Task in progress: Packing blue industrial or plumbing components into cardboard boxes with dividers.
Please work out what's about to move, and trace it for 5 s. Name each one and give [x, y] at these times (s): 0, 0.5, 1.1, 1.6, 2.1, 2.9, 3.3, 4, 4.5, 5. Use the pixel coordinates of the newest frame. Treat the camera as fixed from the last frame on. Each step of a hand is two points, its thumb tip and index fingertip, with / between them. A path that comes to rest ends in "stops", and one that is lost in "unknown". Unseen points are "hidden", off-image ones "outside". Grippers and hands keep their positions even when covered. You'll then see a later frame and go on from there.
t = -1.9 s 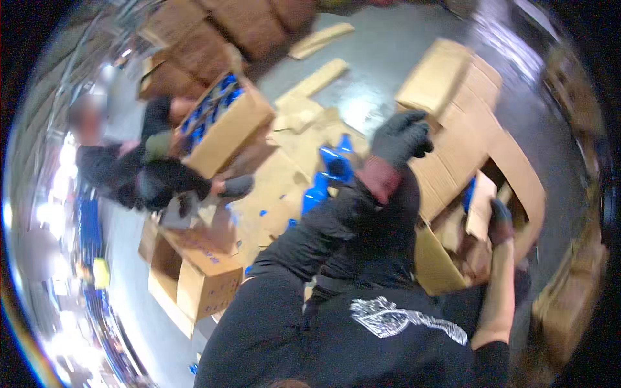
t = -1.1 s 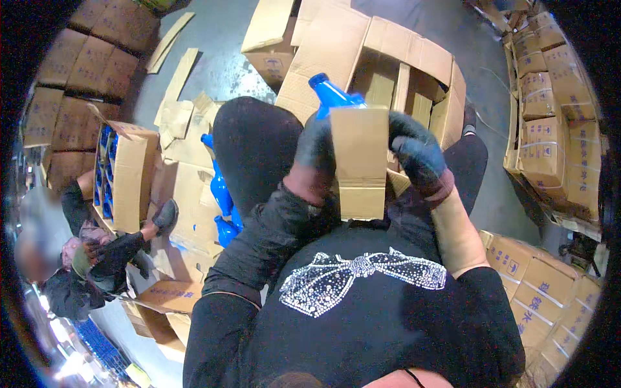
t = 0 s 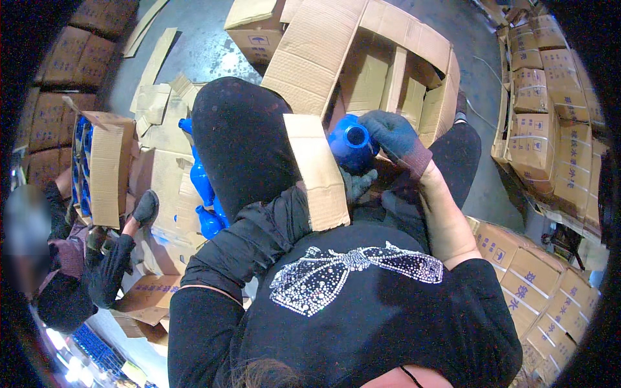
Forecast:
blue metal valve casing: [352, 143] [353, 144] [219, 189] [155, 215] [182, 191] hidden hidden [179, 207] stops
folded cardboard strip: [317, 172] [320, 168] [211, 175] [239, 186] [234, 156] hidden hidden hidden hidden hidden
blue metal valve casing: hidden hidden hidden hidden hidden hidden hidden [372, 50] [336, 85] [321, 86]
folded cardboard strip: hidden hidden hidden hidden hidden hidden hidden [396, 102] [420, 101] [399, 99]
left hand: [365, 166]/[361, 147] [369, 166]/[362, 153] [182, 178]/[232, 140] [164, 198]/[151, 203] [198, 193]/[178, 187] [357, 16]/[357, 11] [382, 44]/[379, 39] [382, 64]/[405, 70] [300, 68]/[357, 78] [290, 79]/[333, 71]
right hand: [364, 123]/[358, 128] [364, 124]/[360, 128] [368, 135]/[346, 112] [367, 115]/[355, 111] [372, 120]/[363, 116] [417, 49]/[418, 34] [415, 63]/[417, 55] [416, 103]/[402, 101] [433, 105]/[426, 98] [409, 102]/[403, 108]

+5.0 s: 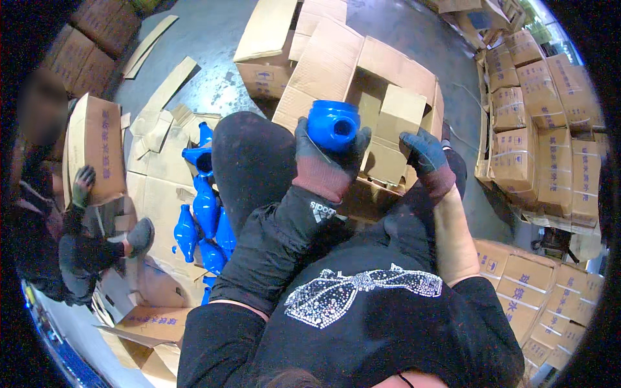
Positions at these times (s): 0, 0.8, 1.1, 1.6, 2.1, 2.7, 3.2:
blue metal valve casing: [333, 124] [221, 145] [127, 187] [168, 195] hidden hidden [157, 201]
folded cardboard strip: [395, 134] [369, 157] [369, 157] [369, 157] [369, 157] hidden hidden
stack of cardboard divider sheets: [369, 107] [369, 107] [369, 107] [378, 119] [374, 114] [402, 123] [375, 139]
left hand: [305, 117]/[340, 110] [161, 172]/[194, 122] [125, 178]/[125, 176] [162, 174]/[154, 169] [327, 70]/[331, 57] [387, 125]/[387, 135] [372, 146]/[355, 138]
right hand: [405, 136]/[399, 141] [394, 118]/[382, 97] [378, 132]/[372, 126] [365, 118]/[383, 111] [353, 126]/[379, 112] [401, 118]/[395, 119] [336, 108]/[333, 109]

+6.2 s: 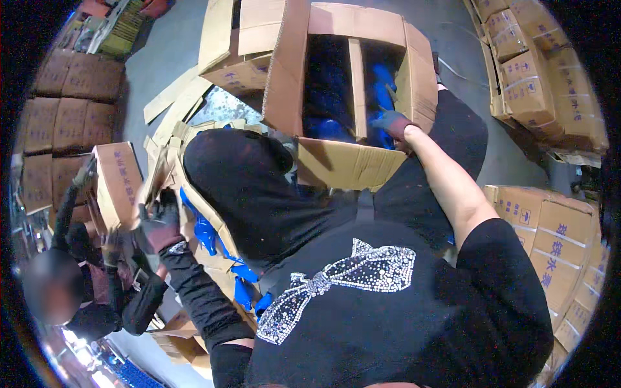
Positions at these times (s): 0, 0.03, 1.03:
left hand: [150, 203]/[156, 194] [152, 198]/[163, 189] [316, 133]/[311, 115]
right hand: [383, 125]/[376, 120] [385, 129]/[379, 125] [393, 131]/[392, 121]

